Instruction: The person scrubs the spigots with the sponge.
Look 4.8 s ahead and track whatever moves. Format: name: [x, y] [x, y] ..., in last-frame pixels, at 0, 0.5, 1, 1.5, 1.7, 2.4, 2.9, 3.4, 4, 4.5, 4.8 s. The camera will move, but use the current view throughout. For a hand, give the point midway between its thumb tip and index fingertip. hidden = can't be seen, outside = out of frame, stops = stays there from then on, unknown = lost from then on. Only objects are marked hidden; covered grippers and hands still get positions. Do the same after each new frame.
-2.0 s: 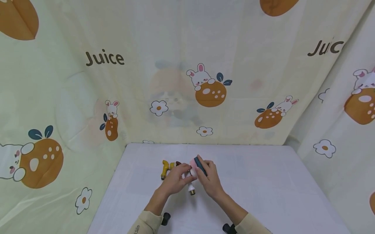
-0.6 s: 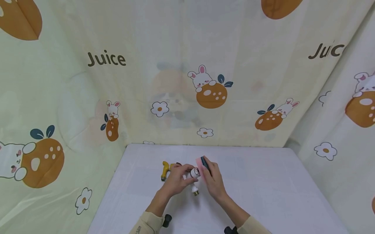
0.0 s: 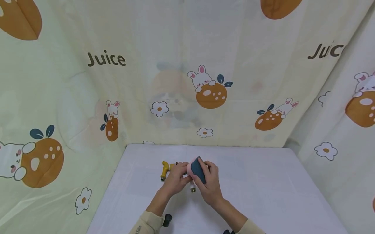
pink sponge with teal handle: [196, 170] [197, 167] [202, 164] [203, 165] [204, 167] [204, 170] stops
white spigot: [192, 185] [195, 185] [196, 184] [196, 181] [193, 184] [177, 196] [176, 196] [177, 193] stops
brown spigot: [178, 164] [178, 164] [178, 164] [178, 164] [178, 164] [178, 164] [178, 164] [178, 164] [184, 169] stops
left hand: [202, 170] [204, 171] [207, 174] [206, 176] [203, 180] [190, 191] [190, 192] [189, 177] [193, 167] stops
right hand: [201, 165] [203, 162] [207, 159] [208, 161] [209, 162] [210, 164] stops

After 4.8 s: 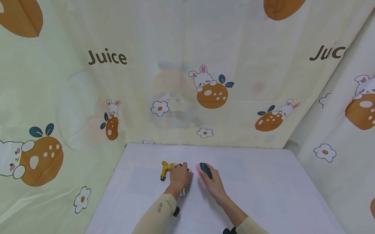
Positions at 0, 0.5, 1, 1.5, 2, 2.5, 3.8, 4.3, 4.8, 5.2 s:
pink sponge with teal handle: [204, 172] [206, 170] [206, 170] [206, 168] [205, 167] [206, 165] [204, 162] [205, 164] [206, 164] [206, 167]
brown spigot: [187, 170] [189, 166] [191, 166] [196, 167] [196, 167] [197, 169] [197, 167] [198, 167] [196, 165] [193, 163]
left hand: [195, 168] [197, 162] [201, 162] [204, 163] [206, 166] [208, 167] [207, 165] [208, 166] [206, 164] [202, 161]
right hand: [209, 165] [210, 164] [211, 163] [210, 162] [209, 162] [211, 158] [211, 154] [211, 157] [212, 158] [211, 160]

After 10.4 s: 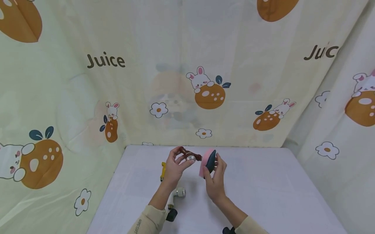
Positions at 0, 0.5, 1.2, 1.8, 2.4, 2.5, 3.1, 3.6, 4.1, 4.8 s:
brown spigot: [190, 155] [189, 154] [191, 159] [191, 166] [193, 166] [194, 167] [194, 169] [195, 170] [197, 171] [198, 172]
left hand: [194, 152] [195, 150] [200, 159] [199, 164] [200, 163] [201, 163] [203, 165] [204, 166] [207, 172] [209, 172]
right hand: [216, 158] [206, 163] [208, 162] [207, 160] [209, 159] [210, 158] [212, 159] [215, 158] [215, 158] [215, 154]

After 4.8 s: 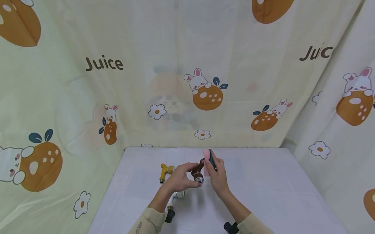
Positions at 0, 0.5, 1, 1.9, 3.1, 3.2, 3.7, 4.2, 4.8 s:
brown spigot: [197, 172] [198, 174] [198, 173] [198, 172] [198, 170] [198, 170] [200, 170] [196, 164] [193, 162]
left hand: [208, 172] [209, 170] [208, 170] [208, 169] [206, 167] [207, 168] [208, 168] [201, 163] [201, 161]
right hand: [214, 154] [211, 158] [210, 160] [209, 159] [207, 159] [207, 159] [209, 160] [215, 157] [208, 161]

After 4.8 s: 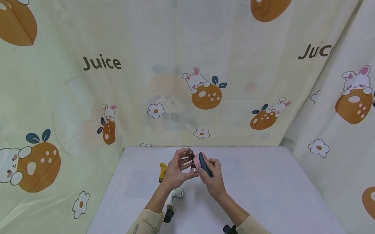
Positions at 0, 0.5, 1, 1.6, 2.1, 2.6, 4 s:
pink sponge with teal handle: [203, 165] [204, 162] [205, 161] [206, 162] [213, 161] [203, 166] [206, 162]
brown spigot: [192, 161] [196, 164] [197, 165] [199, 167] [197, 163] [188, 156] [190, 159]
left hand: [200, 161] [203, 163] [203, 165] [205, 166] [201, 161] [193, 153] [195, 156]
right hand: [207, 161] [209, 155] [208, 155] [208, 156] [219, 154] [210, 162] [208, 157]

